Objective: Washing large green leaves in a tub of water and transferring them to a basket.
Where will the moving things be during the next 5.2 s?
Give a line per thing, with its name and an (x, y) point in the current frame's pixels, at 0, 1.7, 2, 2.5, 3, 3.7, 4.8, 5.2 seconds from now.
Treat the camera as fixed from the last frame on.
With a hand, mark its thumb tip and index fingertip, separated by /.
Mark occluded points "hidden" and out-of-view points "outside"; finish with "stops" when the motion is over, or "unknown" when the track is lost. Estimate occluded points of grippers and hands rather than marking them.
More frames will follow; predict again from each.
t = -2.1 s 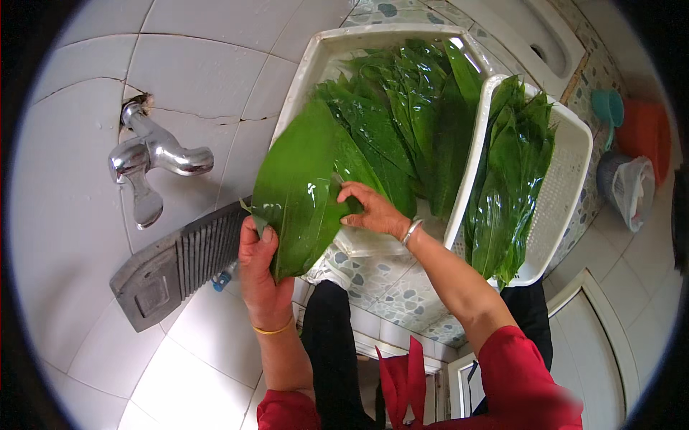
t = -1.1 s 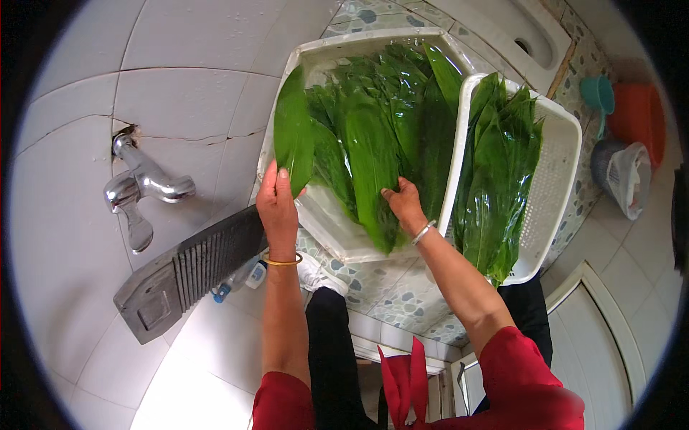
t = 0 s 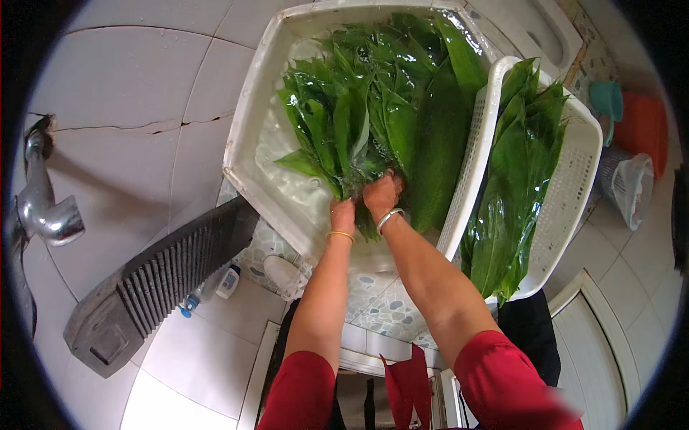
bunch of large green leaves: (347, 145) (183, 279) (187, 206) (225, 119) (190, 184) (180, 199) outside outside
right hand: (369, 184)/(387, 169) (288, 234)/(270, 224) (270, 191)/(262, 185) (266, 135)/(264, 136) (248, 165)/(235, 168) (248, 191)/(236, 185) outside outside

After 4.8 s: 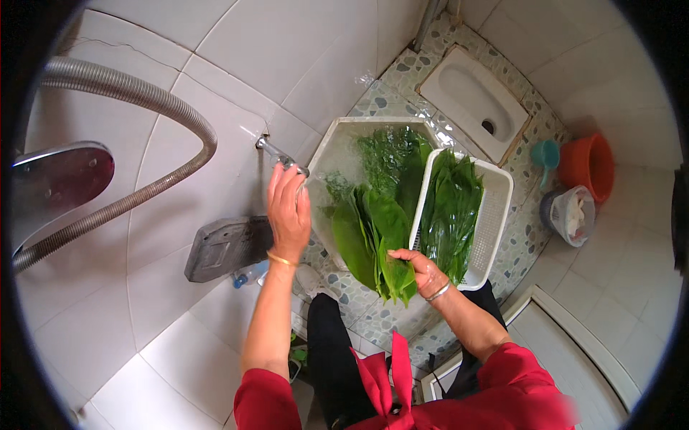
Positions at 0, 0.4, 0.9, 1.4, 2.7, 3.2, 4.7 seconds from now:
bunch of large green leaves: (375, 242) (363, 262) (376, 253) (395, 275) (462, 209) stops
bunch of large green leaves: (390, 161) (390, 161) (390, 161) (390, 161) (390, 161) (390, 161) (374, 202)
left hand: (308, 194)/(302, 177) (336, 243)/(358, 237) (375, 264)/(369, 250) (397, 265)/(391, 253) (456, 240)/(439, 220) (438, 238)/(438, 232) (371, 226)/(361, 228)
right hand: (393, 252)/(383, 253) (375, 277)/(372, 267) (389, 275)/(386, 263) (415, 272)/(411, 262) (468, 248)/(472, 237) (464, 244)/(466, 236) (400, 233)/(403, 220)

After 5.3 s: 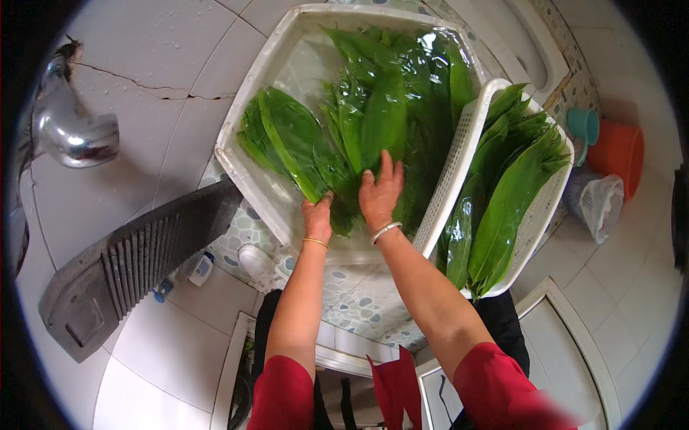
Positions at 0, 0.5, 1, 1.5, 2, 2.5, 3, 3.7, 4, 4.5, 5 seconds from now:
bunch of large green leaves: (339, 140) (328, 147) (318, 138) (317, 136) (313, 162) (312, 160) (316, 182) (301, 280) (276, 242) (271, 148) (256, 91)
left hand: (332, 192)/(323, 184) (329, 201)/(321, 190) (330, 195)/(315, 178) (338, 196)/(332, 183) (319, 212)/(312, 191) (310, 211)/(305, 188) (313, 229)/(311, 209) (260, 320)/(225, 258) unknown
right hand: (367, 175)/(387, 154) (368, 185)/(395, 172) (358, 172)/(375, 172) (332, 177)/(354, 175) (333, 190)/(359, 195) (356, 185)/(343, 196) (352, 196)/(332, 198) (306, 311)/(289, 299) (286, 293)/(252, 270) (259, 129)/(236, 137) (207, 67)/(201, 78)

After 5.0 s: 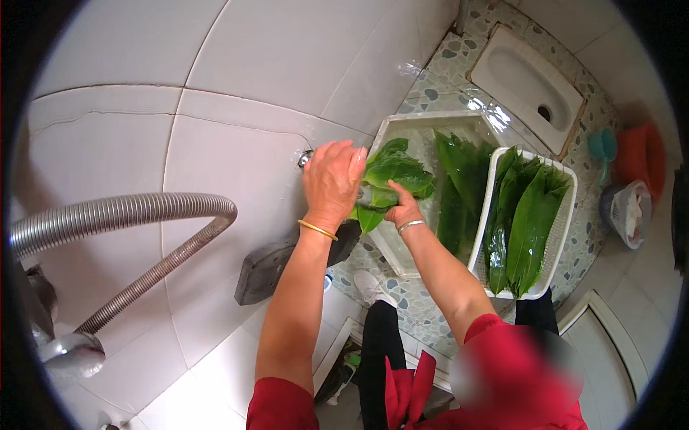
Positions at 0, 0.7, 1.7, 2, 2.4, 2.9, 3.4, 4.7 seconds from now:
bunch of large green leaves: (392, 181) (391, 178) (386, 185) (388, 173) (389, 171) (386, 190) (411, 226) (432, 275)
chrome faucet handle: (357, 193) hidden hidden hidden hidden hidden hidden (342, 198)
left hand: (363, 153)/(356, 154) (364, 149)/(358, 148) (367, 145)/(359, 147) (367, 147)/(358, 148) (366, 147)/(357, 149) (363, 151)/(356, 152) (376, 196)/(365, 188) (448, 311)/(437, 287)
right hand: (386, 179)/(380, 179) (398, 173)/(388, 171) (385, 182)/(379, 181) (389, 169)/(382, 167) (399, 168)/(392, 165) (389, 191)/(381, 189) (422, 241)/(411, 236) (456, 308)/(458, 291)

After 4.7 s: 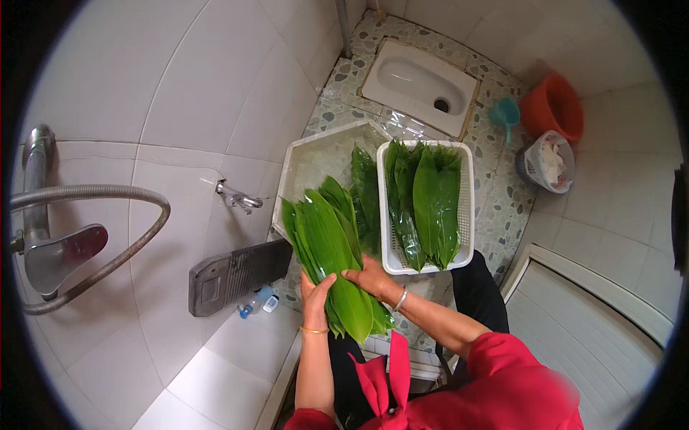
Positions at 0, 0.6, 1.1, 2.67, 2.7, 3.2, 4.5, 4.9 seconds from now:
bunch of large green leaves: (334, 258) (339, 248) (358, 290) (432, 200) stops
bunch of large green leaves: (366, 191) (366, 191) (366, 191) (366, 191) (351, 203) (349, 196) (339, 193) (338, 188)
left hand: (335, 274)/(321, 257) (338, 273)/(322, 260) (347, 281)/(339, 268) (333, 228)/(312, 210) (334, 227)/(313, 208) (333, 223)/(330, 219) (332, 221)/(322, 212) (335, 213)/(328, 207)
right hand: (343, 271)/(344, 259) (346, 265)/(347, 260) (355, 274)/(360, 271) (352, 228)/(362, 222) (354, 224)/(366, 219) (346, 220)/(352, 207) (354, 215)/(370, 216) (343, 205)/(351, 204)

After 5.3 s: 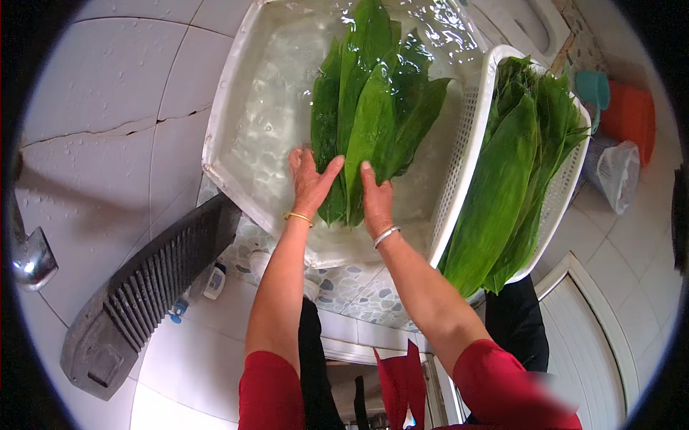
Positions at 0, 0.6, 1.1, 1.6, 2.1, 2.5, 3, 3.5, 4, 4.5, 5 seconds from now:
bunch of large green leaves: (371, 113) (368, 117) (359, 124) (362, 126) (359, 120) (362, 107) (355, 112) (358, 102) (371, 212) (419, 329) (426, 303)
left hand: (347, 161)/(317, 148) (332, 168)/(337, 162) (332, 178)/(325, 165) (338, 177)/(327, 161) (330, 182)/(321, 167) (340, 183)/(333, 172) (337, 183)/(331, 173) (345, 183)/(335, 165) (361, 290)/(333, 243) (436, 292)/(370, 267) (376, 203)/(372, 200)
right hand: (366, 166)/(373, 165) (349, 168)/(363, 152) (391, 160)/(400, 160) (413, 230)/(427, 210) (386, 199)/(400, 194) (353, 179)/(365, 175) (350, 175)/(357, 174) (354, 167)/(360, 156) (367, 266)/(362, 242) (411, 356)/(418, 325) (443, 358)/(452, 333)

